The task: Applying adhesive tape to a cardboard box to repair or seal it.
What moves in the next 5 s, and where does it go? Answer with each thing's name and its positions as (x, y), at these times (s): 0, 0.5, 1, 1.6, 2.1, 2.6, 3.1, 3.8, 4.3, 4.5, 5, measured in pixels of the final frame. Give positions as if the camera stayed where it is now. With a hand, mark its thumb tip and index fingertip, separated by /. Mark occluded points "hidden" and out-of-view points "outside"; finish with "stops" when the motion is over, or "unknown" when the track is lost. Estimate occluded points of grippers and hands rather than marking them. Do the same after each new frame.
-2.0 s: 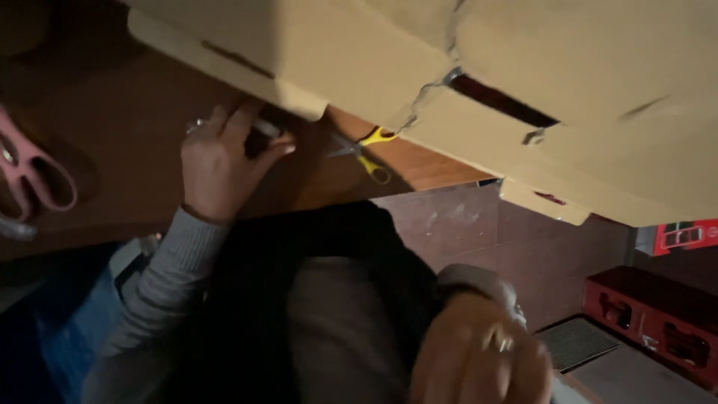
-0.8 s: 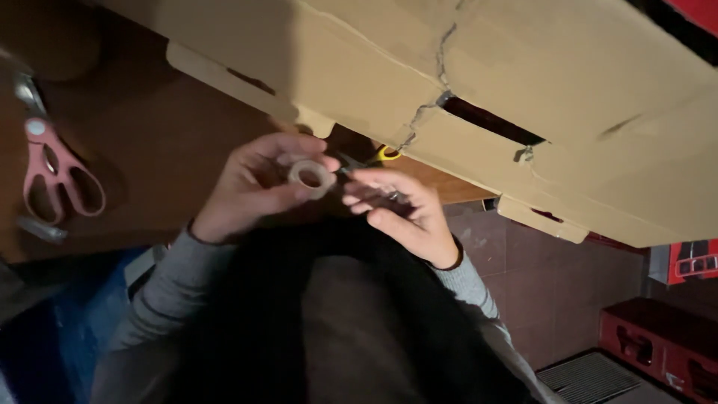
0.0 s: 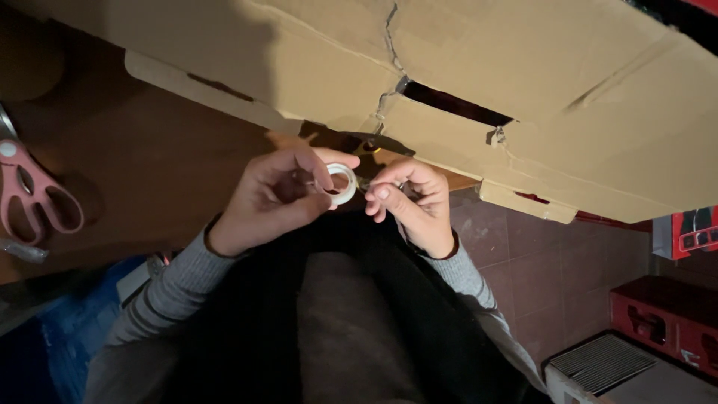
small roll of clear tape with white core: (338, 183) (334, 195) (307, 168) hidden hidden hidden (335, 115) (329, 105) (332, 110) (330, 111) (319, 113)
left hand: (327, 198)/(325, 187) (332, 196)/(335, 177) (297, 167)/(298, 151) (342, 121)/(343, 115) (357, 111)/(363, 107) (365, 105)/(350, 100) (351, 111)/(343, 86) (316, 115)/(322, 101) (323, 113)/(318, 97) (323, 115)/(315, 98) (309, 112)/(304, 94)
right hand: (384, 188)/(380, 183) (381, 199)/(387, 192) (417, 206)/(424, 203) (427, 147)/(407, 138) (432, 141)/(412, 128) (410, 158)/(410, 139) (376, 197)/(354, 177) (380, 197)/(377, 175) (348, 210)/(344, 171) (344, 201)/(342, 165) (338, 214)/(337, 171)

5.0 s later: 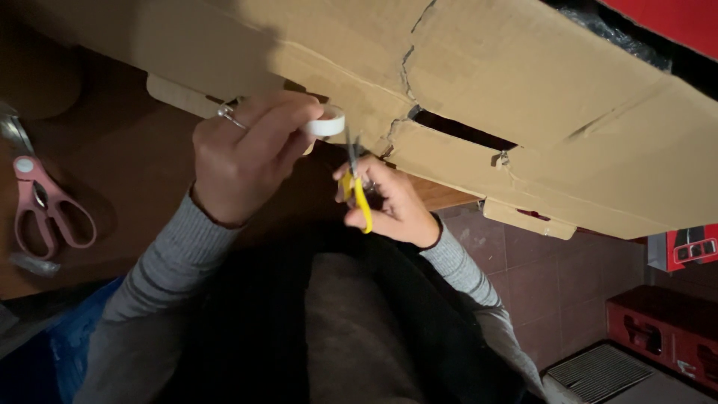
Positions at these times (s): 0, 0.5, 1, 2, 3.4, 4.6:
small roll of clear tape with white core: (325, 121) (340, 144) (360, 179) (343, 180) (328, 125) (325, 113)
left hand: (315, 121)/(311, 103) (330, 142)/(325, 124) (347, 182)/(351, 167) (365, 208)/(325, 189) (356, 114)/(320, 125) (348, 136)/(323, 118)
right hand: (342, 220)/(342, 178) (364, 205)/(354, 195) (372, 199)/(379, 159) (392, 188)/(400, 185) (400, 150)/(435, 150) (364, 194)/(349, 176)

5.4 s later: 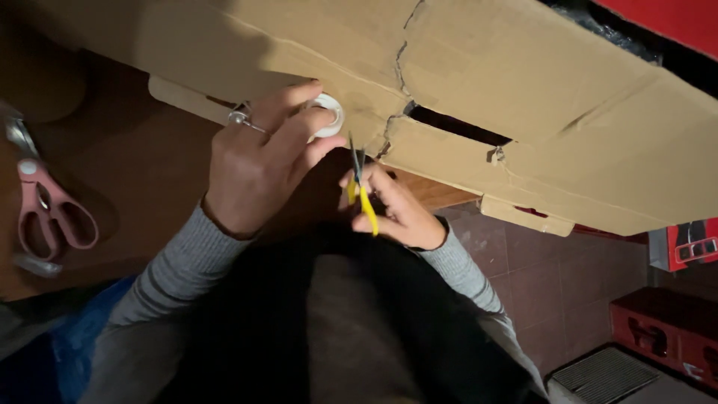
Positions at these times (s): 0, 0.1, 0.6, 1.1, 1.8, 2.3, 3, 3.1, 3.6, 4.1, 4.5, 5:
small roll of clear tape with white core: (323, 116) (325, 116) (321, 121) (318, 133) (349, 171) (351, 170) (340, 165) (333, 158) (321, 131) (327, 123) (326, 122) (322, 118)
small yellow-handled scissors: (360, 186) (359, 180) (348, 165) (326, 196) (332, 212) stops
left hand: (335, 133)/(320, 118) (332, 131)/(323, 117) (331, 140)/(319, 124) (328, 157)/(313, 132) (343, 196)/(341, 182) (353, 198)/(348, 182) (355, 197)/(326, 176) (353, 186)/(320, 170) (348, 133)/(314, 140) (350, 119)/(324, 124) (350, 124)/(317, 124) (342, 142)/(321, 120)
right hand: (353, 222)/(351, 187) (353, 216)/(345, 180) (340, 198)/(343, 167) (355, 203)/(343, 178) (371, 207)/(403, 159) (371, 196)/(449, 158) (401, 186)/(440, 179) (411, 183)/(440, 182) (414, 166)/(422, 156) (416, 163)/(424, 152) (408, 184)/(406, 178) (357, 204)/(336, 189)

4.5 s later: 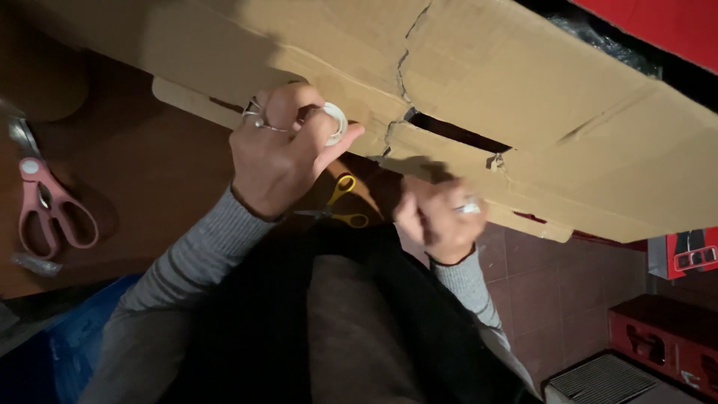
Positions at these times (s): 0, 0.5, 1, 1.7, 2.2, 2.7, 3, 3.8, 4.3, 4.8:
small roll of clear tape with white core: (330, 125) (325, 121) (326, 119) (328, 120) (328, 121) (327, 122) (327, 122) (313, 122) (336, 153) (356, 174)
small yellow-handled scissors: (334, 208) (334, 209) (338, 208) (356, 198) (353, 182) (349, 173) (350, 173) (333, 189) (340, 204) (345, 212)
left hand: (353, 127)/(321, 126) (345, 144)/(325, 123) (338, 143)/(324, 124) (338, 145)/(326, 124) (333, 143)/(326, 127) (332, 147)/(323, 130) (331, 147)/(322, 129) (316, 144)/(310, 124) (332, 178)/(328, 158) (351, 196)/(352, 180)
right hand: (409, 187)/(408, 181) (358, 207)/(337, 191) (368, 211)/(348, 191) (375, 216)/(364, 195) (341, 211)/(341, 179) (335, 203)/(339, 176) (334, 203)/(341, 179) (329, 216)/(336, 182) (350, 214)/(340, 202) (369, 202)/(422, 150)

